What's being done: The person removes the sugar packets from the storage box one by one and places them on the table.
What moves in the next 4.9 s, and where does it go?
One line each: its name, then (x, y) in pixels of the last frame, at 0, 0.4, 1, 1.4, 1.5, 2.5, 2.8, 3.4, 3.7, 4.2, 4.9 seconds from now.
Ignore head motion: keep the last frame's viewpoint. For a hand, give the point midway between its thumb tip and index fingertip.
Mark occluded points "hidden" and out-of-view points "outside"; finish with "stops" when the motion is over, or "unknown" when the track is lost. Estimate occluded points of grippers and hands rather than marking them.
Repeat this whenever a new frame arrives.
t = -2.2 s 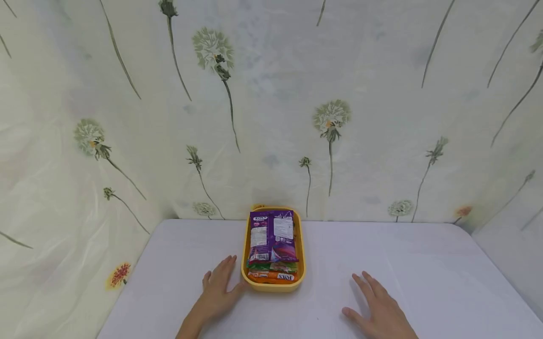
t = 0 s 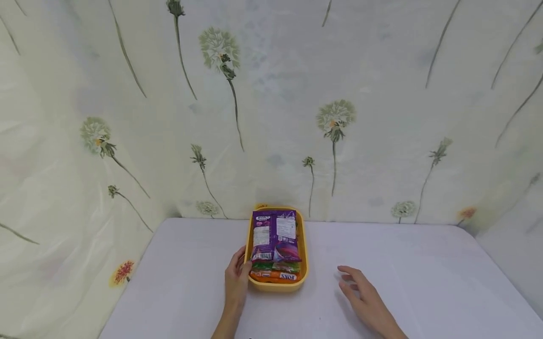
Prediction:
right hand: (347, 271) (339, 268) (333, 260) (327, 251) (325, 250) (318, 247) (312, 247) (309, 247) (307, 246) (303, 242) (302, 236)

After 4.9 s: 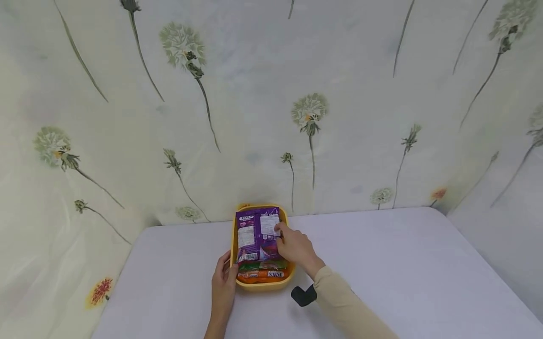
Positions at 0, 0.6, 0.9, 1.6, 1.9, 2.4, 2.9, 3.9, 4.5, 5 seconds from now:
purple sugar packet: (259, 234) (257, 234) (256, 233) (257, 234) (261, 234) (269, 234) (275, 236) (286, 234) (288, 235) (292, 234)
right hand: (286, 233) (283, 232) (279, 232) (279, 232) (283, 232) (291, 233) (296, 234) (308, 231) (311, 231) (315, 229)

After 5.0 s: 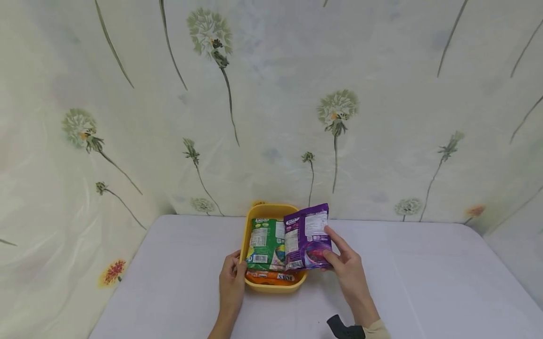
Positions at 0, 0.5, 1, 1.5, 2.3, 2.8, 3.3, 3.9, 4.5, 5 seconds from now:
purple sugar packet: (307, 238) (320, 235) (327, 234) (331, 237) (324, 244) (322, 243) (320, 245) stops
right hand: (332, 236) (346, 233) (353, 233) (357, 234) (348, 237) (346, 239) (345, 245) (346, 250) (347, 242) (347, 240)

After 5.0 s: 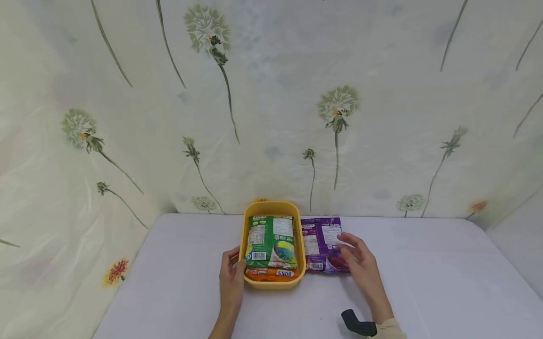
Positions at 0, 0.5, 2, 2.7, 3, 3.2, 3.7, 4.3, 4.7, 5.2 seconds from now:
right hand: (349, 237) (348, 233) (292, 230) stops

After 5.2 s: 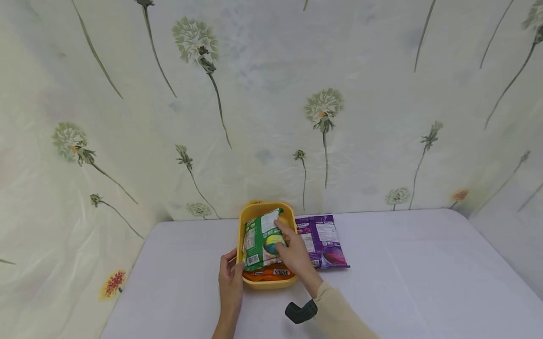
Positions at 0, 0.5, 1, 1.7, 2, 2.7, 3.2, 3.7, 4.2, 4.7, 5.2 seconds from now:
green sugar packet: (264, 240) (264, 241) (265, 241) (271, 240) (271, 240) (274, 240) (276, 240) (284, 240) (287, 241) (289, 240) (294, 238)
right hand: (286, 229) (287, 228) (290, 228) (295, 227) (295, 226) (300, 226) (302, 226) (308, 226) (312, 226) (314, 226) (318, 224)

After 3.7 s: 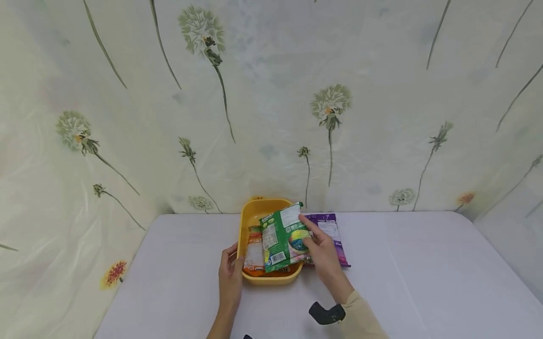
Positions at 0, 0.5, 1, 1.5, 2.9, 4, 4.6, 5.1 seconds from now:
green sugar packet: (285, 237) (289, 238) (291, 238) (295, 235) (306, 238) (309, 240) (310, 240) (318, 236)
right hand: (310, 224) (315, 225) (316, 224) (320, 223) (334, 228) (338, 228) (340, 228) (349, 226)

